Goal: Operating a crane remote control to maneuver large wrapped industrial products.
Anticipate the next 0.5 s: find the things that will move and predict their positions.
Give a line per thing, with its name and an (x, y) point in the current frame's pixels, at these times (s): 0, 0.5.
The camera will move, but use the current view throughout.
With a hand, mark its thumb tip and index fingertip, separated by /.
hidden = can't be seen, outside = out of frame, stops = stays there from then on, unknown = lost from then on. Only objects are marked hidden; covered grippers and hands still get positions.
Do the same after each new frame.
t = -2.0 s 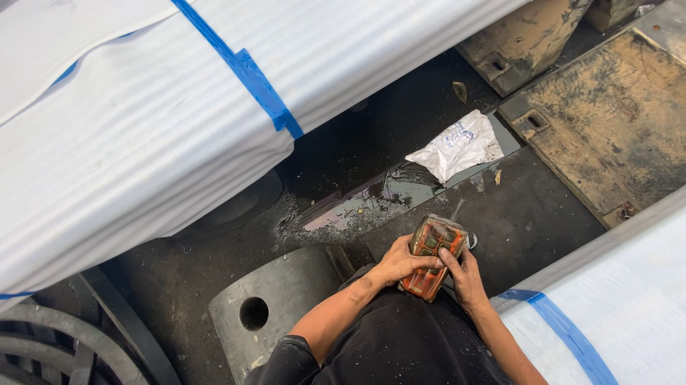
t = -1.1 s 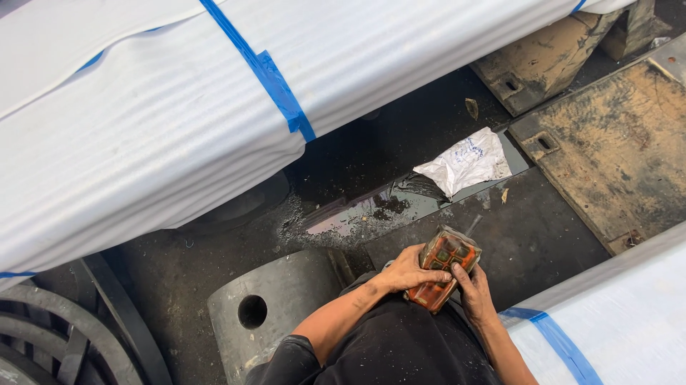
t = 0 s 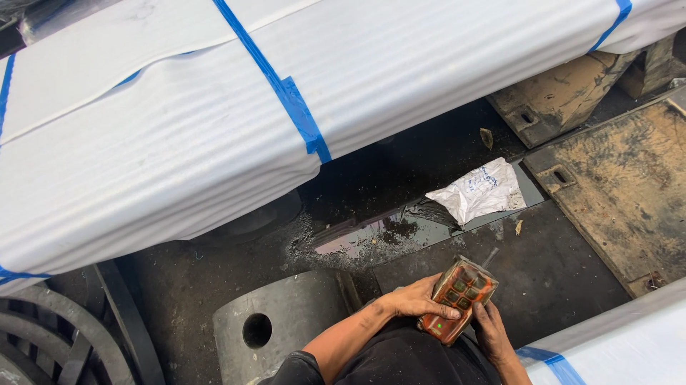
right hand: (479, 302)/(467, 290) (563, 320)/(574, 318)

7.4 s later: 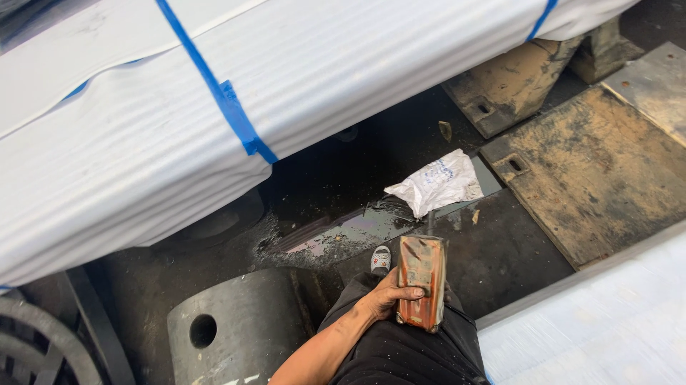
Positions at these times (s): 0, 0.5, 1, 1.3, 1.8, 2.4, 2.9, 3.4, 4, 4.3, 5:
orange crane remote control in plastic cover: (421, 282) (418, 279) (415, 277) (417, 285) (449, 304) (460, 311) (471, 317) (473, 314) (469, 314) (469, 315) (455, 317)

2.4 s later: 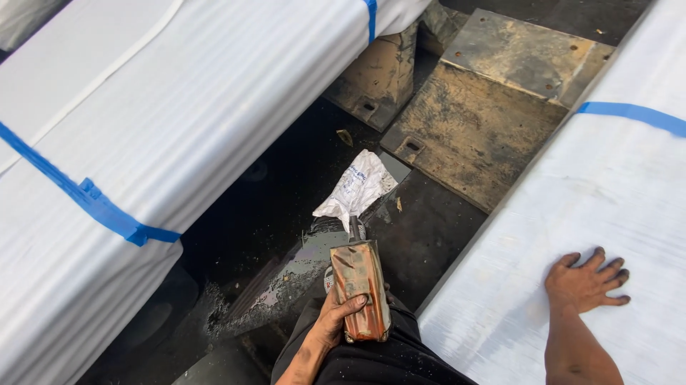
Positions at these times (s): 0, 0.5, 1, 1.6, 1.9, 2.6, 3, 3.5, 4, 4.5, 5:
left hand: (364, 296)/(364, 272) (368, 301)/(379, 277) (368, 297)/(379, 271) (366, 299)/(381, 277) (366, 300)/(382, 278) (366, 307)/(360, 278) (366, 310)/(366, 280) (367, 311)/(368, 281) stops

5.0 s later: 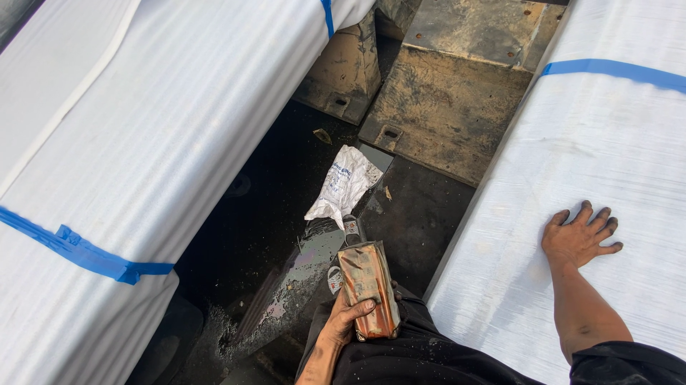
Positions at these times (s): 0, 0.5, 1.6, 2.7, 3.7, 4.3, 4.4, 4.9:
orange crane remote control in plastic cover: (369, 291) (369, 290) (370, 292) (365, 261) (407, 121) (458, 19) (461, 11) (470, 14)
left hand: (372, 305)/(373, 272) (373, 304)/(378, 274) (373, 303)/(374, 276) (366, 265)/(375, 251) (407, 117)/(413, 125) (464, 17)/(456, 26) (465, 9)/(458, 19) (473, 14)/(463, 19)
right hand: (563, 216)/(586, 207) (564, 216)/(587, 208) (566, 216)/(591, 207) (579, 215)/(601, 205) (556, 236)/(578, 230) (589, 122)/(611, 117) (594, 118)/(618, 114) (631, 99)/(622, 95)

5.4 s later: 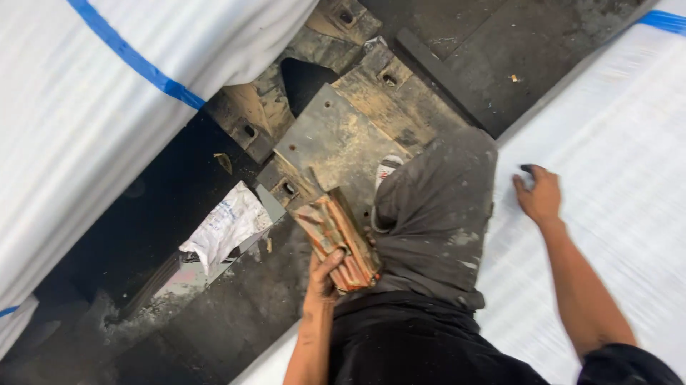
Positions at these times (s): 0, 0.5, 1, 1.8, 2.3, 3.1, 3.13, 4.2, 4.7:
orange crane remote control in plastic cover: (338, 241) (318, 181) (346, 61) (354, 71) (358, 76) (358, 78) (358, 78) (353, 84) (362, 91)
left hand: (338, 253)/(344, 225) (327, 197)/(328, 158) (351, 69)/(351, 54) (358, 74)/(359, 66) (361, 78)/(363, 71) (365, 84)/(366, 74) (365, 84)/(366, 72) (358, 92)/(357, 80) (367, 96)/(363, 86)
right hand: (513, 180)/(521, 171) (556, 77)/(550, 71) (384, 10)/(351, 35) (385, 27)/(366, 53) (389, 37)/(367, 60) (392, 37)/(367, 61) (391, 38)/(368, 62) (383, 39)/(360, 58) (395, 50)/(373, 69)

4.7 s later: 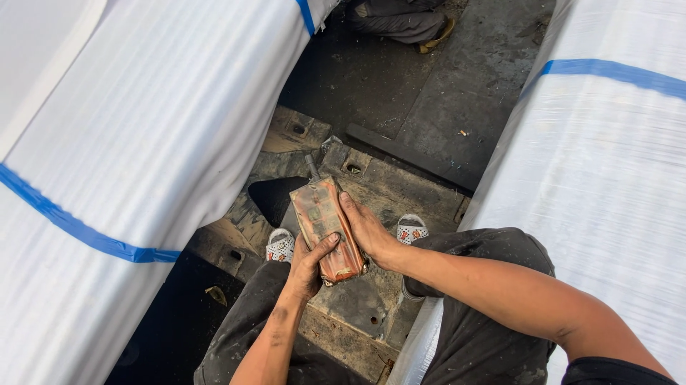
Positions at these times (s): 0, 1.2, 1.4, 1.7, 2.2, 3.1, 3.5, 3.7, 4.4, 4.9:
right hand: (345, 196)/(330, 205) (352, 197)/(337, 207) (352, 198)/(336, 208) (351, 199)/(336, 211) (353, 198)/(336, 210) (355, 198)/(340, 208) (356, 198)/(340, 210) (356, 199)/(339, 214) stops

